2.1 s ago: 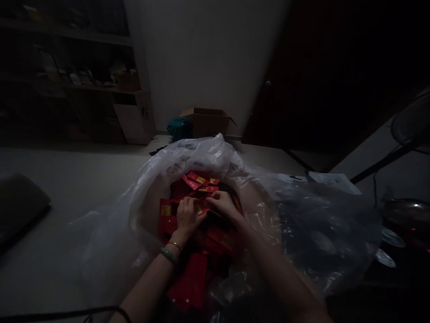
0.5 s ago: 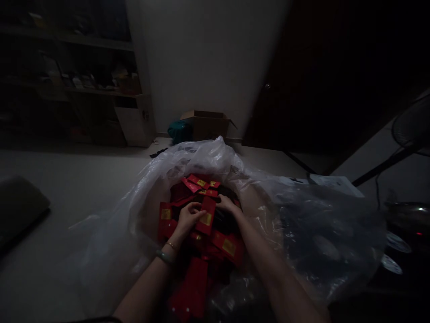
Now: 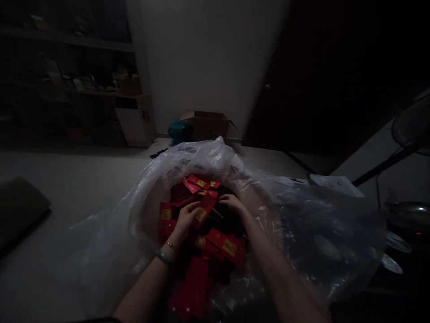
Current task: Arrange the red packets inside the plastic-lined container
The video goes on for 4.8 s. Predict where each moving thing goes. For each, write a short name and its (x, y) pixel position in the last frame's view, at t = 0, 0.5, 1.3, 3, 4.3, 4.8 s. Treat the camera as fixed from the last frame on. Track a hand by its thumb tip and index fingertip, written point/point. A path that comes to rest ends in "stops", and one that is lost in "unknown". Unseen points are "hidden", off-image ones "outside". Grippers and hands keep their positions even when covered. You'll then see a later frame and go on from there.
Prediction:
black handheld heat sealer with white cord: (221, 218) (221, 218) (221, 218) (236, 213) hidden hidden
right hand: (218, 203)/(218, 201) (211, 196)/(212, 196) (212, 201)/(210, 203) (232, 215)/(231, 210) (206, 196)/(203, 192) (206, 196)/(206, 199)

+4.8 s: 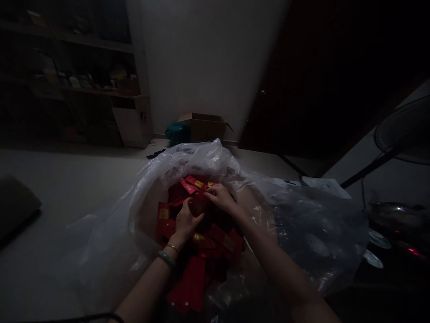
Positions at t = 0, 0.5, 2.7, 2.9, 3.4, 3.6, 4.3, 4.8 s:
red packet with gold label: (198, 206) (201, 206) (197, 221) (196, 221) (198, 226) stops
black handheld heat sealer with white cord: hidden hidden hidden (230, 203) (219, 213) (216, 215) (215, 217) (221, 215)
left hand: (202, 213)/(193, 200) (204, 213)/(201, 207) (204, 210)/(204, 211) (204, 210)/(201, 212) (207, 216)/(205, 216) (208, 217)/(206, 216) (206, 211)/(204, 211) (204, 211)/(203, 210)

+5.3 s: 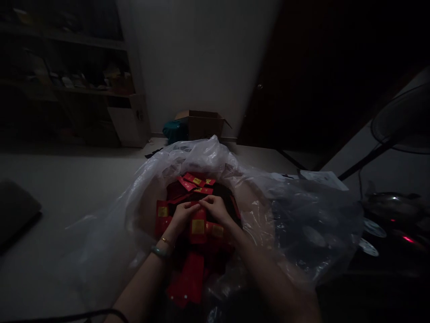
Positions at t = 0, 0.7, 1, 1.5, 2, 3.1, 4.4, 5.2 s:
red packet with gold label: (198, 225) (209, 210) (217, 224) (221, 260) (213, 268) (207, 244) (208, 281) (208, 281)
red packet with gold label: (215, 230) (215, 230) (215, 230) (215, 230) (215, 230) (215, 230) (214, 220) (213, 215)
left hand: (201, 205)/(201, 205) (199, 201)/(194, 206) (203, 234)/(203, 230) (213, 266)/(214, 269) (206, 286)/(215, 270) (205, 235)/(204, 235) (201, 233)/(204, 225) (206, 214)/(205, 212)
right hand: (198, 201)/(198, 203) (219, 211)/(218, 210) (230, 219)/(230, 221) (227, 271)/(230, 269) (222, 287)/(224, 283) (210, 250)/(211, 243) (207, 248)/(207, 246) (224, 212)/(222, 206)

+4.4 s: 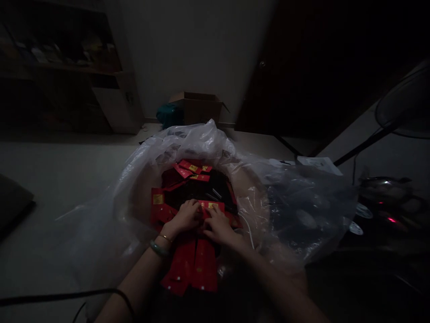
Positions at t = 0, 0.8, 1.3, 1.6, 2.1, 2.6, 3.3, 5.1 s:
red packet with gold label: (210, 208) (207, 204) (204, 198) (203, 196) (201, 199) (199, 199) (197, 197) (188, 191)
left hand: (198, 219)/(201, 212) (202, 201)/(202, 200) (198, 195)/(196, 192) (198, 194)/(198, 193) (194, 189)/(201, 193) (188, 189)/(193, 190) (196, 203)/(194, 192) (192, 197)/(182, 187)
right hand: (204, 233)/(203, 231) (220, 199)/(219, 194) (214, 193)/(212, 183) (212, 188)/(214, 192) (208, 188)/(207, 194) (206, 189)/(205, 197) (198, 181)/(199, 193) unknown

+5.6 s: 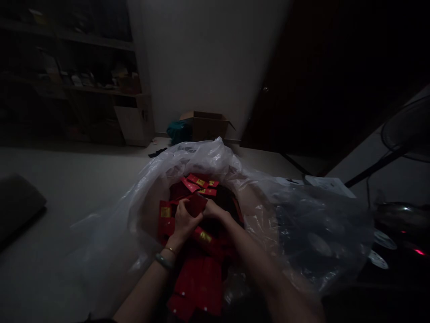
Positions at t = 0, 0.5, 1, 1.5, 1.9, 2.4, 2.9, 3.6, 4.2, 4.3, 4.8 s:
right hand: (197, 215)/(195, 207) (211, 193)/(209, 188) (209, 204)/(204, 198) (198, 207)/(198, 199) (200, 204)/(196, 196) (206, 185)/(204, 184) (197, 223)/(191, 219) (203, 197)/(198, 191) (195, 207)/(193, 210) (198, 206)/(194, 208) (196, 214)/(191, 206)

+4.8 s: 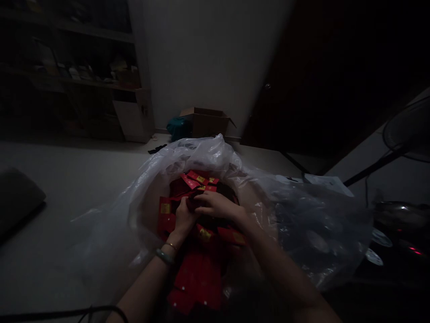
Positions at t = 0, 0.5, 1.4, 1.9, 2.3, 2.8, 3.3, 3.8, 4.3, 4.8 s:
red packet with gold label: (193, 205) (196, 207) (197, 212) (198, 213) (197, 212) (198, 212) (199, 216) stops
left hand: (200, 207)/(193, 202) (204, 207)/(200, 201) (195, 198)/(195, 199) (203, 204)/(199, 199) (204, 213)/(199, 210) (209, 217)/(205, 211) (204, 212)/(204, 205) (202, 208)/(201, 196) (198, 200)/(201, 198) (201, 201)/(200, 200)
right hand: (196, 211)/(191, 202) (204, 206)/(204, 204) (206, 203)/(205, 204) (207, 200)/(204, 201) (201, 208)/(203, 210) (205, 212)/(202, 214) (203, 209)/(205, 212) (204, 208)/(200, 206) (201, 205)/(202, 200) (199, 199)/(199, 198)

